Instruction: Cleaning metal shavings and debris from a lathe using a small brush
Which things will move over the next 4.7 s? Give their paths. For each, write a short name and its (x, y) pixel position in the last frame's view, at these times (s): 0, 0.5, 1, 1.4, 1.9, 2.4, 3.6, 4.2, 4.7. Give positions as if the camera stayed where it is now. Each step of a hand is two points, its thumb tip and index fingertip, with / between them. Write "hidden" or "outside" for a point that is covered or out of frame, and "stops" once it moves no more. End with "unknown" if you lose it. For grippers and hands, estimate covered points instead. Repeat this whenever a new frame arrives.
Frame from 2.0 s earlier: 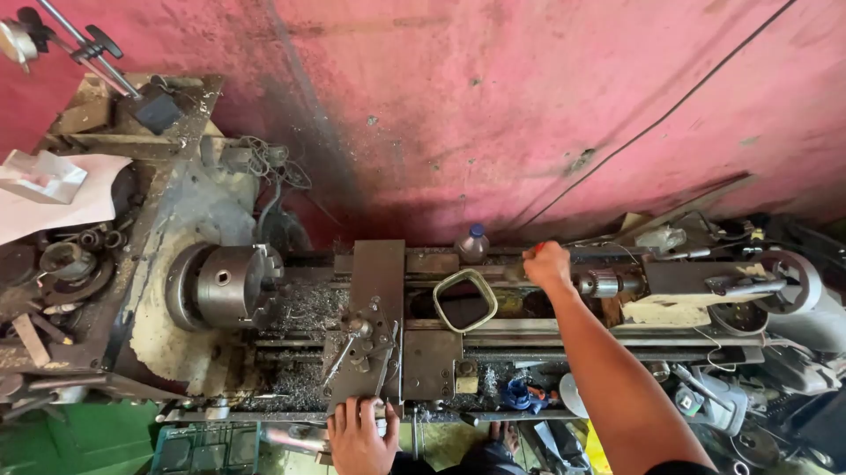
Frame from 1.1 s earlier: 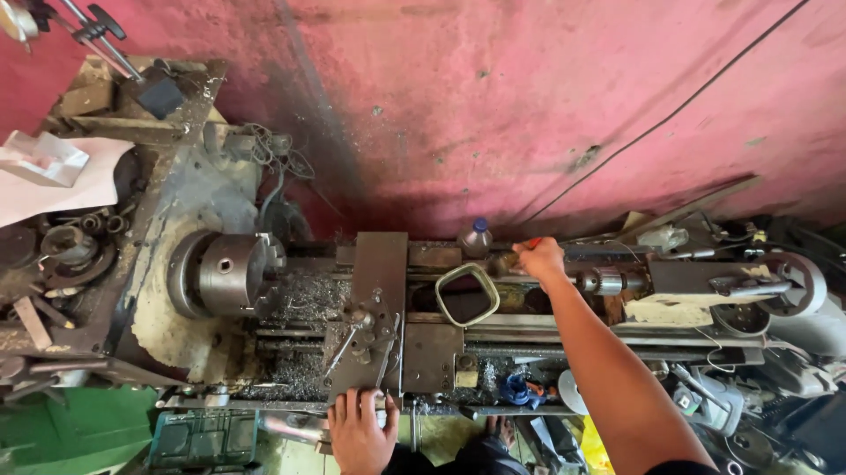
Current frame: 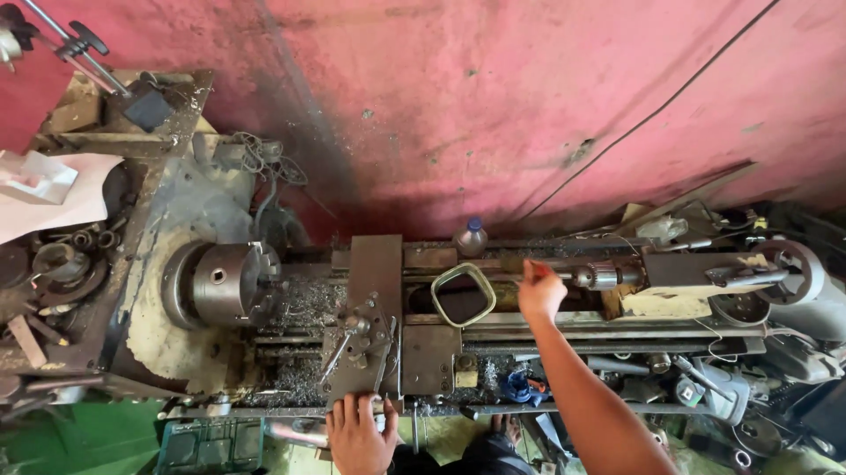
small red-handled brush: (527, 270) (526, 281) (535, 297) (577, 296) (569, 298) (588, 299) (567, 284) (595, 297) (561, 294)
square plastic container of dark oil: (463, 294) (463, 294) (463, 294) (463, 294) (463, 294) (463, 294) (470, 292) (484, 305) (481, 332)
left hand: (388, 404)/(373, 406) (390, 402)/(375, 401) (387, 401)/(376, 401) (389, 402)/(375, 403) (390, 401)/(375, 401) (410, 403)/(398, 410) (447, 304)/(439, 302) (467, 316)/(456, 313) (465, 342)/(447, 332)
right hand: (527, 263)/(526, 267) (534, 282)/(532, 280) (533, 296)/(530, 291) (580, 293)/(577, 292) (566, 296)/(566, 291) (592, 300)/(589, 298) (564, 285)/(562, 290) (591, 293)/(592, 290) (560, 291)/(557, 287)

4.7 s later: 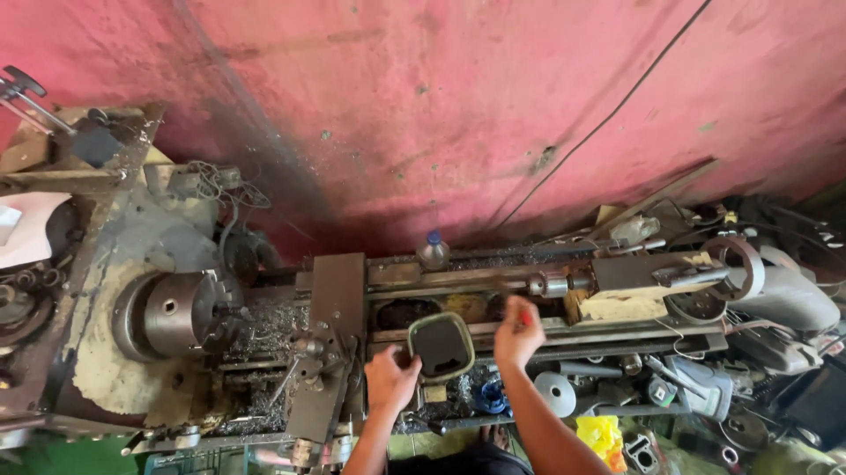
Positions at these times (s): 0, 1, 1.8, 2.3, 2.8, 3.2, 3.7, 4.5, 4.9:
small red-handled brush: (516, 305) (526, 299) (469, 302) (530, 308) (387, 347) (389, 358) (385, 358) (392, 382) (403, 319)
square plastic container of dark oil: (440, 347) (421, 396) (413, 404) (423, 405) (421, 416) (417, 425) (417, 436) (417, 449) (425, 447)
left hand: (422, 358)/(407, 349) (397, 413)/(388, 402) (393, 423)/(383, 413) (400, 423)/(385, 406) (397, 433)/(387, 422) (394, 441)/(375, 425) (395, 452)/(367, 432) (394, 464)/(384, 459) (402, 464)/(374, 441)
right hand: (514, 302)/(511, 298) (526, 293)/(522, 297) (469, 303)/(468, 301) (529, 305)/(527, 301) (378, 346)/(384, 354) (381, 363)/(380, 364) (376, 366)/(375, 365) (392, 383)/(389, 389) (399, 322)/(394, 324)

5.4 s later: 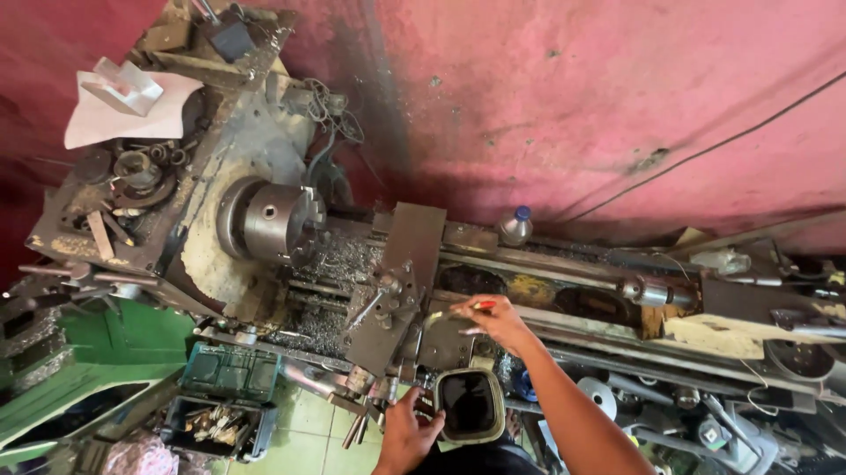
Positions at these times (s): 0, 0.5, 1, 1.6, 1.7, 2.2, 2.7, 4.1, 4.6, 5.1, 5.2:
small red-handled brush: (460, 310) (469, 274) (467, 250) (484, 243) (480, 247) (479, 257) (508, 262) (504, 264) (537, 274) (542, 258) (526, 260)
square plastic container of dark oil: (468, 405) (470, 397) (472, 388) (466, 385) (464, 386) (470, 386) (468, 384) (465, 356) (461, 343) stops
left hand: (444, 412)/(435, 401) (446, 404)/(425, 382) (449, 398)/(428, 378) (443, 396)/(422, 375) (441, 397)/(428, 380) (446, 397)/(424, 371) (442, 394)/(419, 365) (444, 371)/(435, 368) (443, 362)/(431, 357) stops
right hand: (460, 311)/(457, 314) (466, 278)/(462, 281) (465, 253)/(460, 252) (484, 243)/(480, 239) (475, 244)/(472, 241) (474, 259)/(471, 255) (503, 253)/(501, 259) (500, 264)/(501, 260) (532, 271)/(533, 272) (546, 254)/(543, 256) (526, 255)/(526, 258)

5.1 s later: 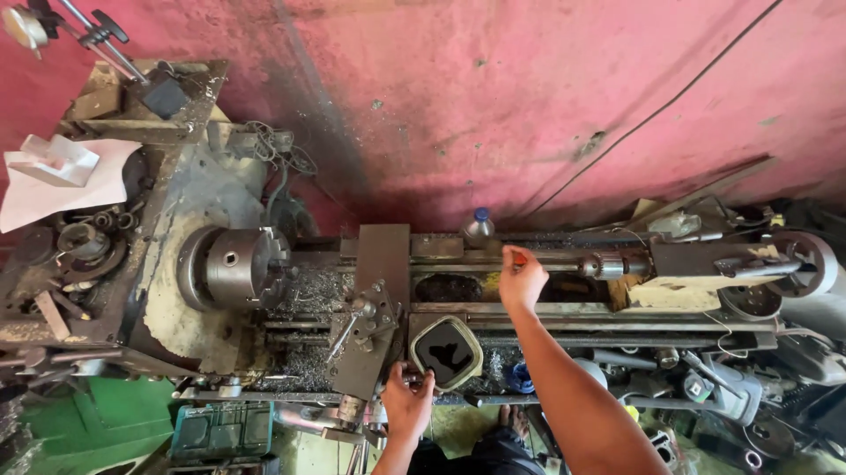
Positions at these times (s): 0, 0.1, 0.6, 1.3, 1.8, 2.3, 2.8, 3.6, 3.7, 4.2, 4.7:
small red-handled brush: (505, 252) (491, 257) (490, 260) (495, 256) (460, 254) (463, 252) (446, 259) (442, 264) (449, 263) (424, 262) (420, 266)
right hand: (508, 248)/(506, 250) (490, 252)/(491, 255) (492, 254)/(493, 257) (497, 253)/(494, 249) (454, 255)/(460, 253) (459, 253)/(460, 248) (444, 259)/(442, 255) (443, 265)/(442, 261) (451, 265)/(449, 260) (422, 266)/(421, 259) (425, 270)/(420, 263)

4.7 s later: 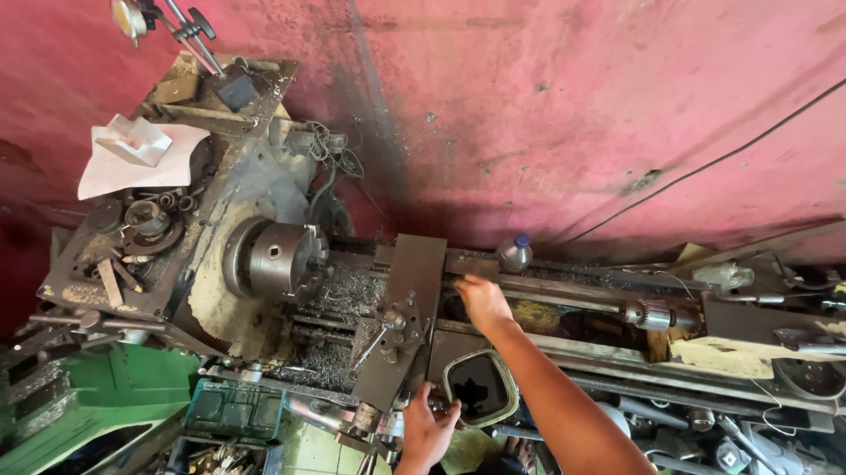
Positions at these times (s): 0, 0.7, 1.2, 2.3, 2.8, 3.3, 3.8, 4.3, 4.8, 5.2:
small red-handled brush: (455, 284) (487, 285) (466, 292) (535, 295) (516, 298) (514, 298) (556, 300) (553, 294) (551, 289) (580, 297)
right hand: (459, 289)/(455, 281) (498, 295)/(484, 288) (477, 297)/(466, 287) (539, 293)/(538, 292) (514, 298)/(512, 294) (507, 298)/(508, 295) (559, 299)/(561, 296) (549, 291)/(554, 295) (544, 285)/(550, 286) (580, 302)/(583, 295)

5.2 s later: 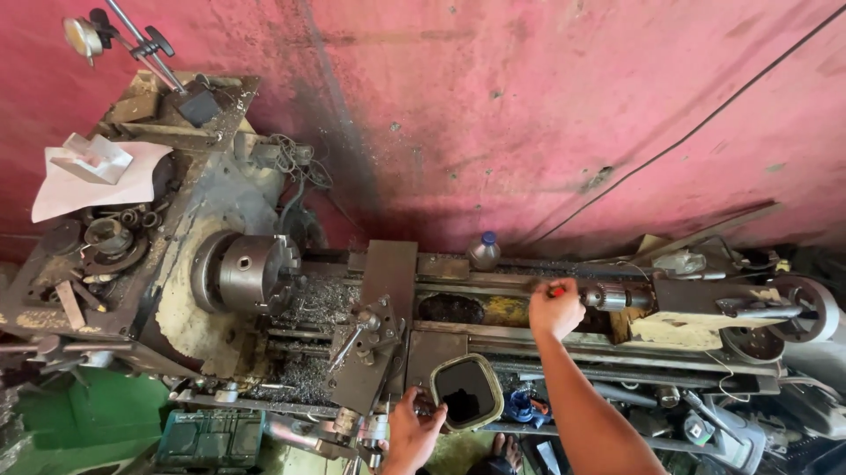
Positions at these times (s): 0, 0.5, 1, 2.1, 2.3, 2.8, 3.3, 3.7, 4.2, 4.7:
small red-handled brush: (545, 288) (534, 287) (519, 284) (532, 282) (526, 280) (528, 258) (551, 252) (571, 249) (547, 255) (524, 260)
square plastic container of dark oil: (467, 391) (470, 391) (468, 390) (461, 385) (464, 384) (467, 381) (473, 370) (477, 369) (468, 372) (458, 377)
left hand: (447, 409)/(435, 399) (450, 407)/(441, 403) (449, 406)/(438, 398) (442, 403)/(431, 395) (443, 401)/(436, 391) (447, 397)/(436, 391) (455, 386)/(443, 377) (457, 385)/(448, 375) (449, 388)/(438, 380) (439, 394)/(429, 390)
right hand: (546, 292)/(548, 286) (539, 289)/(539, 287) (515, 282)/(519, 282) (534, 276)/(538, 279) (523, 278)/(527, 280) (523, 253)/(529, 252) (550, 251)/(550, 249) (583, 258)/(571, 260) (540, 267)/(533, 263) (528, 271)/(523, 265)

